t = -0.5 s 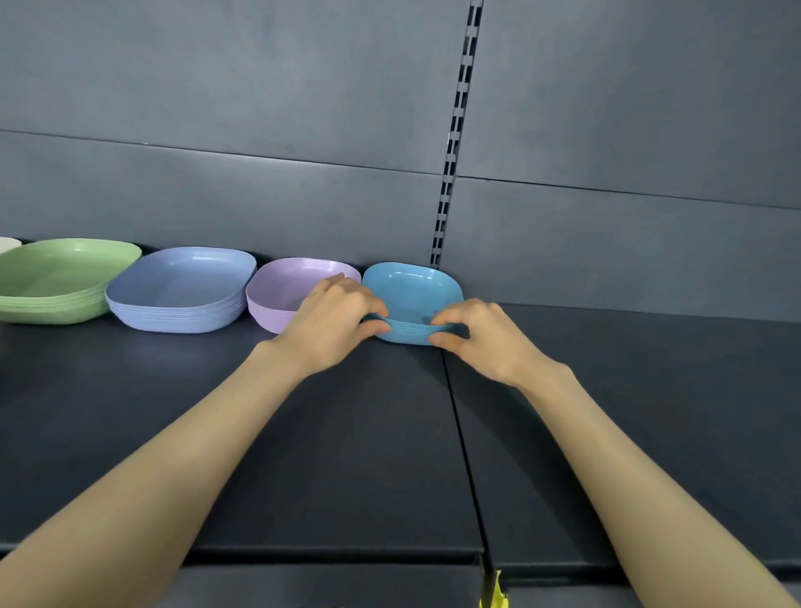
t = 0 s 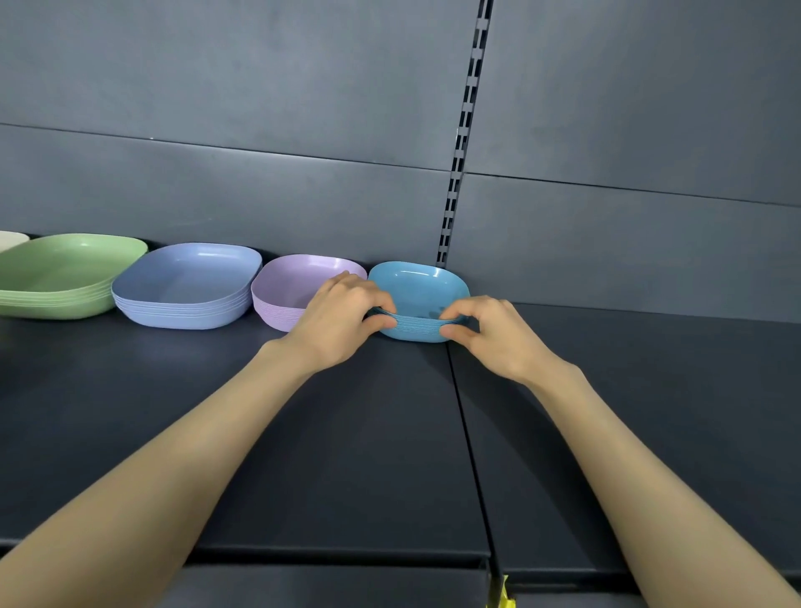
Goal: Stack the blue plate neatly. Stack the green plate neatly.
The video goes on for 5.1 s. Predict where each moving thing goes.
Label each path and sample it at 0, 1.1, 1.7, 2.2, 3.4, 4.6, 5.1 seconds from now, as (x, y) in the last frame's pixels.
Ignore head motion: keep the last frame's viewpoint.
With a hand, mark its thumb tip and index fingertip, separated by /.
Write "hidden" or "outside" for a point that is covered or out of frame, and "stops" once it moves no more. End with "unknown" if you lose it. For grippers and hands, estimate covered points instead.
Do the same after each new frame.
stack of small light green plates: hidden outside outside outside outside (522, 350) (557, 331)
left hand: (395, 310)/(389, 312) (393, 308)/(394, 291) (168, 382)/(184, 323) outside outside (477, 410)/(468, 315) (545, 358)/(548, 319)
right hand: (444, 323)/(437, 319) (445, 325)/(439, 303) (370, 346)/(359, 279) outside outside (594, 432)/(646, 366) (613, 363)/(627, 323)

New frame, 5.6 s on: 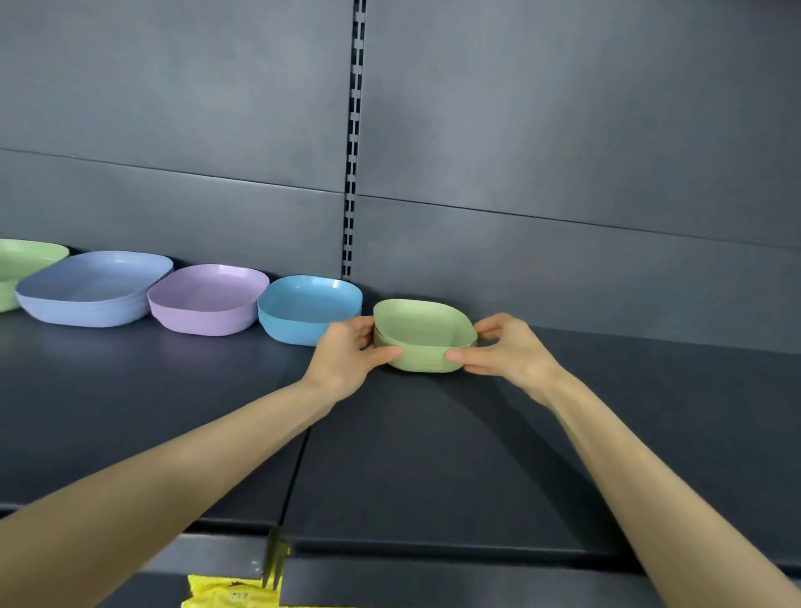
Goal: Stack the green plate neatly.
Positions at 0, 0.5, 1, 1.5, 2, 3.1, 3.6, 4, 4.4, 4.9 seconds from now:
stack of small light green plates: (424, 335) (413, 322) (411, 318) (410, 318) (406, 314) (408, 314) (414, 318) stops
stack of small bright blue plates: (309, 308) (309, 308) (309, 308) (309, 308) (313, 308) (311, 306) (295, 305) (297, 304) (290, 303) (285, 304)
left hand: (398, 353)/(394, 319) (383, 333)/(366, 306) (385, 338)/(380, 310) (383, 338)/(379, 316) (334, 339)/(331, 312) (342, 333)/(330, 328) (236, 327)/(244, 292) (209, 318)/(177, 324) (209, 319)/(162, 319) (195, 317)/(204, 307)
right hand: (445, 356)/(467, 333) (436, 348)/(452, 323) (435, 344)/(448, 317) (433, 345)/(445, 317) (384, 343)/(392, 314) (383, 337)/(388, 322) (287, 320)/(302, 288) (269, 328)/(286, 312) (269, 324)/(283, 331) (257, 321)/(270, 301)

